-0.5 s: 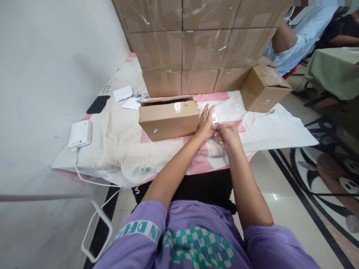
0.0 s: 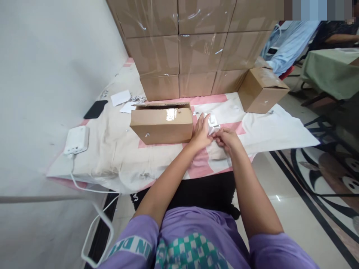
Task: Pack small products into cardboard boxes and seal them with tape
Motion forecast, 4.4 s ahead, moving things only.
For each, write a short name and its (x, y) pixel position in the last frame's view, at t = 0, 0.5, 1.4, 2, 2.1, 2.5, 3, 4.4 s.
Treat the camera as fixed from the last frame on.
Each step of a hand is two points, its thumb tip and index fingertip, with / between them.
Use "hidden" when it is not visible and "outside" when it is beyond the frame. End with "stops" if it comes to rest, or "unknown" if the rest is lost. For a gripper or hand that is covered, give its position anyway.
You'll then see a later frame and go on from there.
piece of clear tape: hidden (221, 134) (171, 112) stops
left hand: (211, 137)/(210, 115) (219, 131)/(219, 127) (170, 110)/(167, 108) (169, 109)/(167, 95) (170, 112)/(168, 96) (169, 114)/(171, 105) (167, 112)/(168, 99) (195, 169)/(192, 173)
right hand: (214, 135)/(220, 136) (219, 135)/(222, 142) (175, 116)/(184, 89) (176, 116)/(181, 93) (177, 116)/(182, 93) (179, 115)/(182, 97) (151, 194)/(146, 195) (193, 130)/(193, 134)

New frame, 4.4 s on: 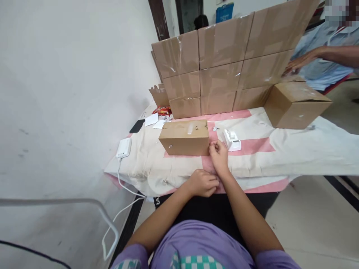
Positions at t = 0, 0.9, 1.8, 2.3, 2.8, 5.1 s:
left hand: (213, 184)/(210, 188) (220, 181)/(218, 172) (219, 179)/(216, 172) (222, 187)/(215, 178) (222, 187)/(215, 179) unknown
right hand: (211, 145)/(211, 149) (210, 147)/(211, 148) (211, 148)/(212, 149) (211, 148)/(211, 149) (211, 148)/(212, 149) (172, 121)/(169, 123)

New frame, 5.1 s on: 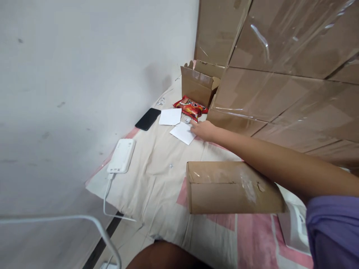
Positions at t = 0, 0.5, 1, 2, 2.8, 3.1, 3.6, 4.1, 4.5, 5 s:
white paper sheet: (183, 133) (186, 134) (209, 118) (217, 112) (182, 160) stops
tangled strip of small labels: (190, 121) (195, 131) (217, 135) (224, 131) (214, 127) (212, 129) (212, 129) (209, 131) (211, 132) (213, 131)
right hand: (200, 133)/(194, 132) (196, 127)/(199, 133) (225, 116)/(213, 121) (234, 95)/(218, 97) (211, 123)/(212, 123) (209, 120)/(211, 127) (211, 119)/(214, 122) (212, 127)/(213, 118) (211, 134)/(212, 121) (215, 129)/(216, 122)

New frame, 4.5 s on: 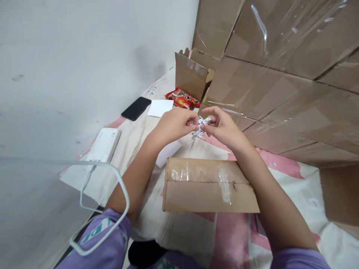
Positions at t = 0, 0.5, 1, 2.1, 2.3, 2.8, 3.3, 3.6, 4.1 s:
tangled strip of small labels: (200, 126) (203, 125) (198, 123) (198, 119) stops
left hand: (195, 127)/(194, 130) (196, 122)/(198, 126) (193, 119)/(193, 121) (195, 118)/(197, 117) (194, 119)/(197, 117) (196, 119)/(197, 119) (194, 119)/(195, 121) (196, 120)/(195, 120) (191, 116)/(193, 118)
right hand: (201, 128)/(203, 114) (205, 123)/(206, 116) (203, 119)/(203, 124) (198, 118)/(202, 123) (197, 119)/(200, 123) (196, 117)/(201, 124) (199, 120)/(202, 125) stops

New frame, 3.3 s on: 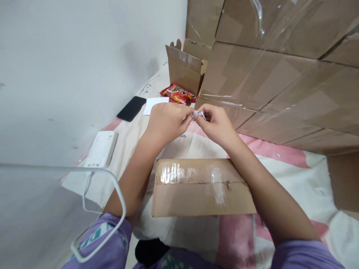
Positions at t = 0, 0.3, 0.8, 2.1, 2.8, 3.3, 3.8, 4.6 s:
tangled strip of small labels: (197, 115) (193, 116) (195, 116) (176, 105) (160, 124) hidden hidden (118, 258)
small white label sticker: hidden hidden hidden (199, 104) (197, 109) (191, 109) (217, 171) outside
left hand: (188, 115)/(190, 117) (191, 116)/(190, 115) (185, 112)/(188, 114) (172, 103)/(173, 101) (166, 101)/(170, 103) (191, 110)/(197, 105) (206, 169)/(217, 162) outside
right hand: (194, 116)/(197, 120) (194, 116)/(196, 121) (192, 116)/(195, 122) (204, 95)/(205, 115) (197, 105)/(201, 116) (190, 104)/(196, 115) (220, 205)/(215, 174) outside

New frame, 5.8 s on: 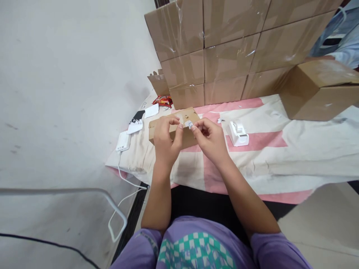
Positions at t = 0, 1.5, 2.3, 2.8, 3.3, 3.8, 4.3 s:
small white label sticker: (189, 125) (183, 128) (175, 127) (173, 127) (180, 129) (197, 130) (210, 121)
small label backing scrap: hidden hidden (211, 117) (234, 108) (264, 105) hidden hidden
left hand: (182, 124)/(180, 127) (182, 129)/(184, 132) (171, 129)/(172, 134) (171, 128)/(172, 128) (178, 130)/(179, 131) (194, 131)/(194, 133) (165, 118)/(162, 118)
right hand: (191, 126)/(193, 132) (188, 132)/(184, 131) (214, 114)/(213, 124) (235, 108)/(234, 112) (263, 104)/(262, 105) (205, 129)/(203, 125) (208, 121)/(211, 126)

